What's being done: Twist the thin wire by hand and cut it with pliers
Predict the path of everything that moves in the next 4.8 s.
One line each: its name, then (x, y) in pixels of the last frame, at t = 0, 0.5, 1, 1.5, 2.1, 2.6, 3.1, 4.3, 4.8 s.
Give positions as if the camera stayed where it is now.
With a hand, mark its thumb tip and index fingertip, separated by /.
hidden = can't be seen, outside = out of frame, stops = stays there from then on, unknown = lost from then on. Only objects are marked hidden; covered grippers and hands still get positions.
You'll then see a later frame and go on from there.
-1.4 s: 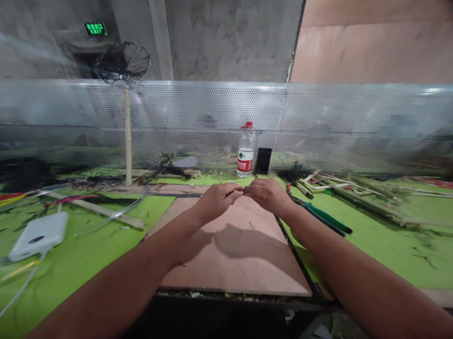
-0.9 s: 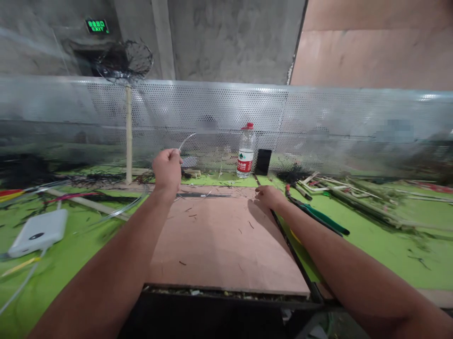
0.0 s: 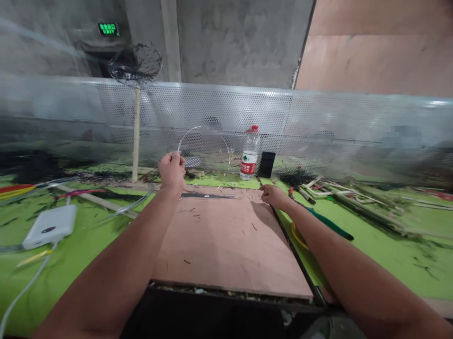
silver wire hoop: (204, 127) (194, 131) (218, 141) (230, 148) (244, 167) (249, 184) (247, 185) (240, 176) (240, 176)
short thin tie wire: hidden (278, 183) (255, 193) (252, 200) (245, 191) (256, 185) (255, 185) (242, 191) (240, 191)
left hand: (180, 153)/(181, 155) (179, 152)/(179, 156) (204, 160)/(206, 158) (213, 161)/(213, 167) (237, 175)/(235, 186) (245, 187)/(236, 199) (245, 189)/(240, 197) (237, 180)/(238, 181) (237, 179)/(233, 190)
right hand: (265, 199)/(260, 191) (283, 192)/(276, 187) (262, 201)/(256, 195) (261, 205)/(254, 201) (249, 189)/(247, 193) (259, 179)/(261, 190) (259, 178)/(262, 188) (246, 191)/(245, 197) (245, 194)/(244, 199)

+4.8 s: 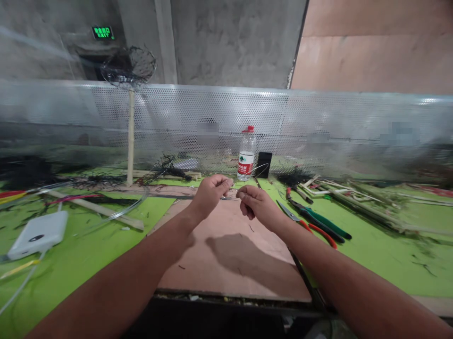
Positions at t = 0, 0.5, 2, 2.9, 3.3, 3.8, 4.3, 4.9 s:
silver wire hoop: (235, 177) (237, 190) (233, 183) (231, 184) (232, 180) (232, 182) (236, 189) (234, 187)
left hand: (232, 180)/(228, 192) (234, 191)/(225, 202) (230, 196)/(229, 198) (226, 183)/(224, 189) (227, 179)/(224, 191) (224, 183)/(222, 188) (231, 192)/(228, 194) (229, 185)/(229, 186)
right hand: (240, 195)/(239, 200) (243, 192)/(239, 198) (248, 184)/(248, 193) (244, 193)/(237, 201) (231, 204)/(225, 204) (252, 196)/(240, 181) (242, 193)/(245, 202) (240, 195)/(241, 203)

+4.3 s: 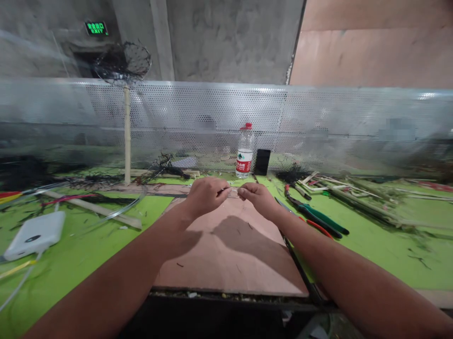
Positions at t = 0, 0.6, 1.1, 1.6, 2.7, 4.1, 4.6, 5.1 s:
silver wire hoop: (234, 186) (232, 185) (235, 192) (237, 196) (235, 189) (233, 187) (233, 191) (235, 187)
left hand: (228, 190)/(226, 192) (226, 182)/(226, 184) (235, 192)/(231, 195) (239, 201)/(234, 201) (235, 203)/(230, 206) (229, 186)/(226, 190) (233, 193)/(221, 201) (230, 188)/(222, 196)
right hand: (239, 190)/(243, 200) (238, 193)/(239, 201) (230, 201)/(232, 209) (238, 187)/(235, 186) (240, 189)/(243, 196) (241, 190)/(239, 186) (239, 193)/(242, 199) (246, 182)/(244, 192)

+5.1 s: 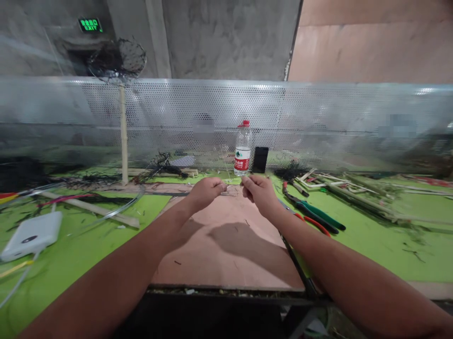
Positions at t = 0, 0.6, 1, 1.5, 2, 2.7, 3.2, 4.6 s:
silver wire hoop: (232, 185) (229, 186) (231, 188) (231, 184) (221, 155) (229, 182) (230, 183) (229, 190)
short thin tie wire: (237, 186) (228, 193) (231, 191) (235, 186) (235, 191) (230, 190) hidden (231, 194)
left hand: (226, 186)/(219, 194) (227, 183)/(222, 192) (232, 189)/(223, 199) (225, 186)/(219, 188) (231, 199)/(228, 201) (225, 178)/(223, 186) (229, 182)/(226, 188) (224, 194)/(227, 194)
right hand: (242, 179)/(241, 189) (229, 195)/(233, 202) (232, 191)/(233, 199) (240, 181)/(244, 193) (235, 186)/(238, 193) (234, 190)/(237, 203) (232, 197)/(225, 196) (234, 193)/(239, 200)

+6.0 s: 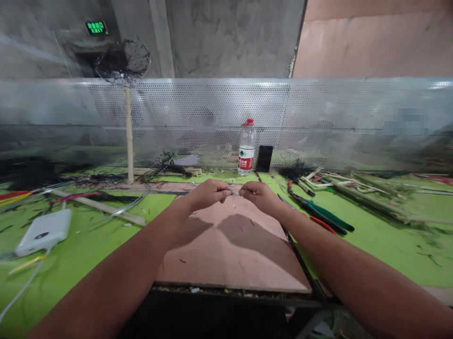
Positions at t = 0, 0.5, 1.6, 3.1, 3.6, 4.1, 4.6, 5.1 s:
silver wire hoop: (235, 188) (236, 192) (234, 189) (233, 186) (229, 140) (235, 184) (235, 178) (238, 192)
short thin tie wire: (236, 193) (236, 196) (235, 184) (233, 194) (240, 190) (239, 187) (234, 189) (235, 206)
left hand: (231, 194)/(222, 202) (235, 196)/(227, 202) (232, 193)/(222, 200) (231, 186)/(225, 194) (230, 197)/(229, 201) (234, 186)/(228, 191) (229, 178)/(228, 185) (237, 193)/(231, 199)
right hand: (241, 192)/(244, 198) (239, 195)/(246, 201) (244, 185)/(241, 183) (234, 195)/(235, 196) (243, 181)/(235, 192) (247, 181)/(244, 191) (239, 190)/(239, 204) (237, 197)/(233, 200)

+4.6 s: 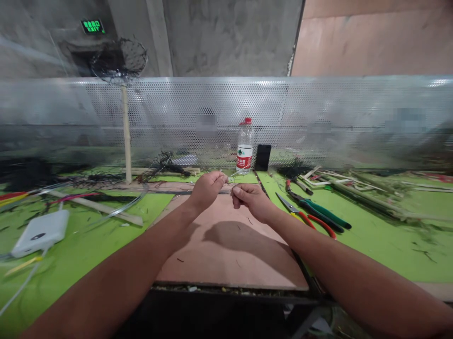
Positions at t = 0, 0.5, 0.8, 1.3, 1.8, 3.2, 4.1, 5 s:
silver wire hoop: (232, 177) (236, 191) (229, 182) (220, 148) (234, 183) (218, 151) (233, 183) (235, 185)
short thin tie wire: (231, 188) (232, 205) (229, 187) (239, 188) (237, 185) (234, 189) (236, 185) (235, 189)
left hand: (226, 177)/(226, 184) (234, 192)/(229, 198) (223, 183)/(222, 183) (231, 197)/(229, 199) (230, 186)/(226, 189) (223, 189)/(224, 191) (230, 187)/(227, 187) (232, 187)/(229, 192)
right hand: (236, 189)/(237, 203) (234, 196)/(231, 199) (235, 195)/(230, 190) (242, 180)/(234, 194) (244, 179)/(244, 190) (238, 187)/(240, 196) (240, 184)/(243, 193) (236, 192)/(229, 192)

